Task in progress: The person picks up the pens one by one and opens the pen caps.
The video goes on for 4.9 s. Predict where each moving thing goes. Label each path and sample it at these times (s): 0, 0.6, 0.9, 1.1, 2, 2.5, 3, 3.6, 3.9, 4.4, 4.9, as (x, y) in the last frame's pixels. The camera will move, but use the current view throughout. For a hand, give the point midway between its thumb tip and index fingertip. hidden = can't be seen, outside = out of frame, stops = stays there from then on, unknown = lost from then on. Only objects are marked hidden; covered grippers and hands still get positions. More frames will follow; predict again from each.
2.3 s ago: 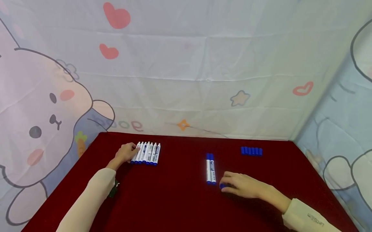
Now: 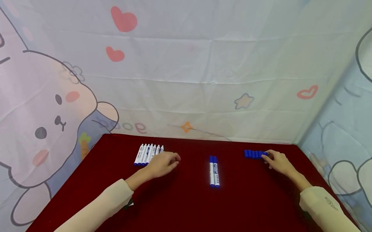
white marker pen with blue end: (212, 175) (212, 175) (212, 175) (212, 175) (212, 174) (210, 173) (203, 171) (191, 169) (191, 169) (197, 177) (198, 180)
blue pen cap: (211, 159) (211, 159) (211, 159) (211, 159) (212, 159) (211, 159) (210, 161) (204, 167) (203, 167) (211, 179) (212, 182)
left hand: (178, 159) (187, 163) (193, 164) (199, 162) (209, 168) (208, 168) (201, 169) (189, 168) (187, 168) (193, 175) (197, 177)
right hand: (256, 153) (262, 149) (262, 150) (262, 151) (265, 151) (265, 148) (254, 148) (242, 152) (235, 157) (216, 170) (205, 181)

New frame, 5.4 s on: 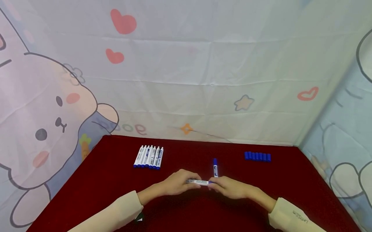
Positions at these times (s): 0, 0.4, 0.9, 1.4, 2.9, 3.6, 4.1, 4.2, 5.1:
white marker pen with blue end: (198, 182) (197, 183) (183, 175) (183, 176) (160, 167) (142, 151) (131, 147) (130, 148) (132, 155)
blue pen cap: (211, 183) (210, 183) (226, 175) (224, 179) (225, 188) (227, 185) stops
left hand: (199, 181) (198, 182) (183, 174) (184, 173) (164, 160) (148, 146) (138, 142) (137, 143) (138, 151)
right hand: (207, 184) (206, 183) (221, 175) (218, 178) (220, 187) (221, 184) stops

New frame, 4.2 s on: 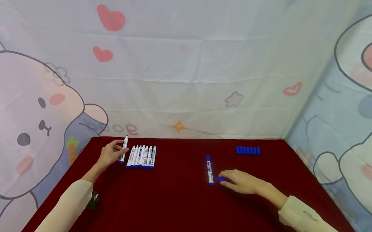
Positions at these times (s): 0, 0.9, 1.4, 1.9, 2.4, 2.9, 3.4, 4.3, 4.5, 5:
white marker pen with blue end: (124, 150) (126, 156) stops
blue pen cap: (221, 179) (222, 181) (222, 182) (224, 182) (224, 181) (230, 172) (240, 164) (262, 145) (264, 147) (263, 150)
left hand: (129, 143) (131, 151) (131, 152) (129, 149) (140, 145) (158, 149) (170, 151) (190, 159) (195, 161) (202, 160)
right hand: (216, 178) (216, 179) (216, 180) (217, 180) (219, 179) (226, 171) (234, 162) (254, 144) (256, 145) (256, 147)

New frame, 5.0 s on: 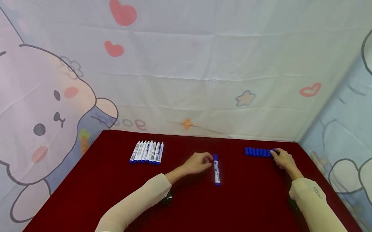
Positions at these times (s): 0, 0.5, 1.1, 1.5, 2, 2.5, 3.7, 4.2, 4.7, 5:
white marker pen with blue end: (217, 172) (217, 172) (209, 173) (198, 172) (192, 171) (198, 177) stops
blue pen cap: (216, 157) (216, 157) (217, 161) (210, 162) (206, 167) (211, 175) (209, 180) stops
left hand: (209, 159) (215, 161) (209, 166) (201, 166) (195, 169) (198, 175) stops
right hand: (267, 148) (267, 148) (269, 150) (268, 154) (239, 163) (213, 167) (203, 178) stops

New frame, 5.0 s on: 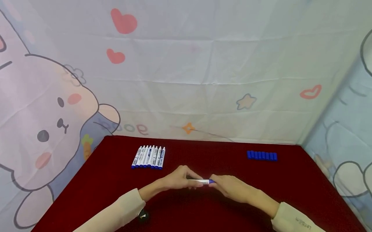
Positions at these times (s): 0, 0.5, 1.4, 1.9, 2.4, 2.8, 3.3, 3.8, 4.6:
white marker pen with blue end: (199, 181) (199, 181) (189, 173) (185, 179) (180, 177) (175, 174) (168, 172) (156, 164) (132, 152)
blue pen cap: (212, 182) (212, 182) (229, 174) (233, 179) (233, 182) (234, 182) (234, 184) (235, 185) (235, 187)
left hand: (201, 180) (202, 179) (191, 171) (189, 173) (185, 171) (179, 168) (173, 165) (161, 157) (137, 145)
right hand: (207, 182) (209, 181) (226, 173) (227, 175) (228, 178) (228, 179) (228, 181) (229, 182) (229, 185)

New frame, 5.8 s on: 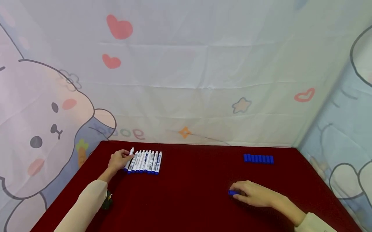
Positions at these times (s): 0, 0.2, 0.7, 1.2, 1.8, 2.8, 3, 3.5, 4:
blue pen cap: (232, 193) (233, 193) (232, 193) (233, 193) (235, 189) (257, 175) (263, 170) (276, 155) hidden
left hand: (133, 153) (134, 154) (134, 154) (133, 152) (136, 150) (156, 157) (157, 159) (160, 161) unknown
right hand: (227, 190) (226, 190) (227, 190) (227, 189) (229, 187) (252, 173) (256, 169) (268, 154) unknown

